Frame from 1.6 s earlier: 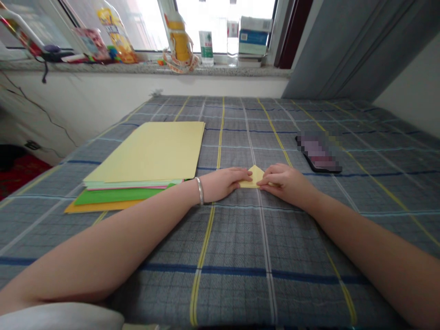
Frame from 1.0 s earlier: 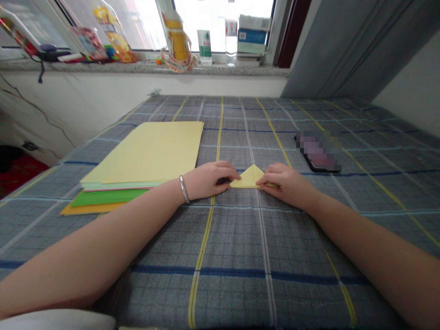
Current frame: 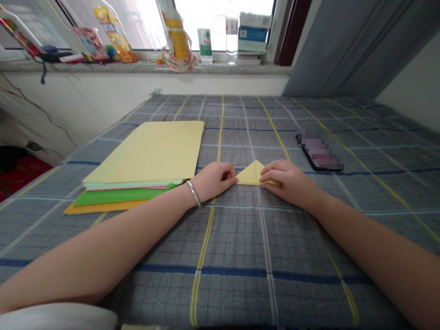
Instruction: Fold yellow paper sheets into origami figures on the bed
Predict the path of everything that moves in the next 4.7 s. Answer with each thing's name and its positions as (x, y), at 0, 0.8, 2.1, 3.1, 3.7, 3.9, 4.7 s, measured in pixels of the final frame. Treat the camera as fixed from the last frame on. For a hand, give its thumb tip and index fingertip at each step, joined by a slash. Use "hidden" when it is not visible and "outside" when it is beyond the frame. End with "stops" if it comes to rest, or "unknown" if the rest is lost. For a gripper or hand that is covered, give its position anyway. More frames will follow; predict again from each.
left hand: (237, 179)/(233, 182) (239, 178)/(230, 182) (234, 176)/(226, 182) (252, 201)/(259, 178) (249, 204)/(257, 184) (249, 203)/(256, 184) (247, 199)/(255, 188)
right hand: (264, 185)/(261, 184) (262, 175)/(263, 175) (261, 178)/(255, 172) (261, 177)/(259, 170) (264, 180)/(262, 178) (264, 185)/(261, 186) (270, 189)/(269, 191)

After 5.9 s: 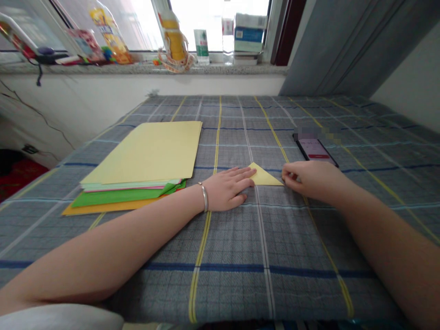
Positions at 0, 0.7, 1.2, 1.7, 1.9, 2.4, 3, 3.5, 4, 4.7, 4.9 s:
left hand: (245, 196)/(252, 188) (237, 192)/(246, 188) (227, 189)/(235, 189) (222, 183)/(228, 186) (225, 178)/(229, 184) (249, 195)/(261, 181) (249, 198)/(265, 186) (249, 197)/(265, 184) (249, 197)/(265, 183) (249, 197)/(260, 184) (248, 196)/(259, 185)
right hand: (285, 178)/(287, 182) (261, 183)/(255, 174) (262, 184)/(260, 180) (262, 184)/(261, 181) (263, 184)/(261, 181) (268, 182)/(270, 177) (269, 178)/(273, 181) (269, 178)/(272, 179) (268, 177)/(271, 178) (275, 187)/(271, 189) (279, 187)/(276, 190)

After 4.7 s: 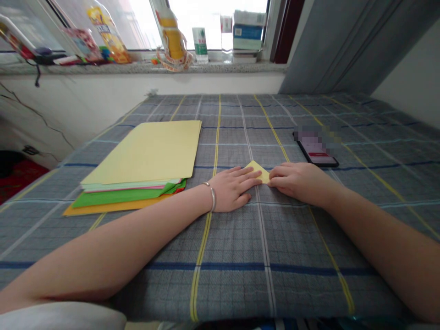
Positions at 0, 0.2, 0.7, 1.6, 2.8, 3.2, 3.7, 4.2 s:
folded yellow origami paper: (258, 171) (259, 172) (261, 174) (251, 159) (260, 162) (261, 169) (259, 174) (259, 178)
left hand: (249, 196)/(260, 183) (248, 195)/(259, 183) (248, 195)/(258, 182) (254, 168)/(250, 149) (258, 171)/(258, 148) (253, 176)/(261, 152) (248, 172)/(263, 156) (247, 176)/(257, 163)

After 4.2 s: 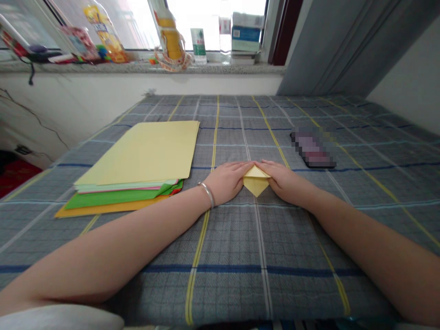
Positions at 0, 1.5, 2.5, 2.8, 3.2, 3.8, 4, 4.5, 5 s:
left hand: (245, 177)/(254, 164) (242, 177)/(251, 169) (246, 190)/(260, 184) (245, 193)/(261, 189) (246, 192)/(261, 188) (248, 190)/(257, 184) (248, 190)/(256, 180) (245, 190)/(250, 177) unknown
right hand: (267, 176)/(251, 165) (270, 174)/(256, 170) (265, 182)/(256, 178) (259, 185)/(257, 174) (260, 182)/(257, 175) (259, 178)/(253, 169) (258, 178)/(252, 170) (261, 182)/(265, 180) (255, 193)/(273, 187)

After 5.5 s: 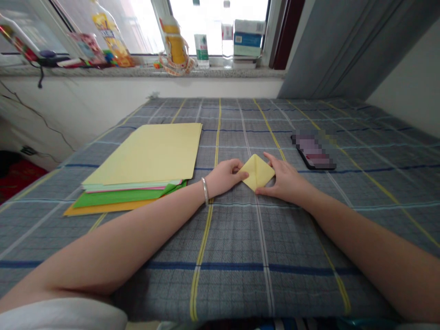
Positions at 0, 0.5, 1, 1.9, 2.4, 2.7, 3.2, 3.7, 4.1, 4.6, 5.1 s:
folded yellow origami paper: (256, 172) (257, 167) (255, 168) (260, 155) (261, 165) (257, 167) (255, 176) (253, 179) (254, 179) (255, 172) (256, 162)
left hand: (248, 175)/(243, 176) (251, 168)/(250, 167) (247, 161)/(243, 165) (248, 169)/(250, 175) (247, 165)/(250, 168) (248, 168)/(254, 166) (256, 177)/(258, 175) (257, 182)/(260, 179) (255, 179)/(259, 180) (259, 176)/(257, 175) (253, 175)/(254, 177)
right hand: (257, 189)/(261, 157) (257, 181)/(254, 177) (256, 180)/(257, 182) (262, 170)/(260, 176) (261, 175)/(258, 168) (268, 169)/(267, 169) (259, 178)/(259, 176) (258, 182)/(260, 181) (262, 180)/(261, 181) (261, 174)/(262, 176) (262, 176)/(262, 178)

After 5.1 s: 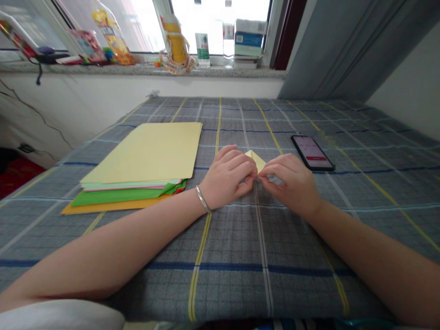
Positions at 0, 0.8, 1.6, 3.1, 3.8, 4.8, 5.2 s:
folded yellow origami paper: (256, 162) (251, 155) (260, 163) (260, 182) (257, 174) (251, 176) (255, 177)
left hand: (253, 175)/(254, 178) (230, 158)/(235, 160) (233, 161)/(229, 164) (251, 186)/(251, 184) (239, 165)/(233, 169) (231, 165)/(227, 171) (242, 171)/(246, 164)
right hand: (262, 176)/(262, 179) (275, 160)/(276, 160) (292, 153)/(297, 155) (260, 181)/(263, 185) (270, 169)/(266, 167) (263, 173)/(263, 174) (264, 172)/(265, 172)

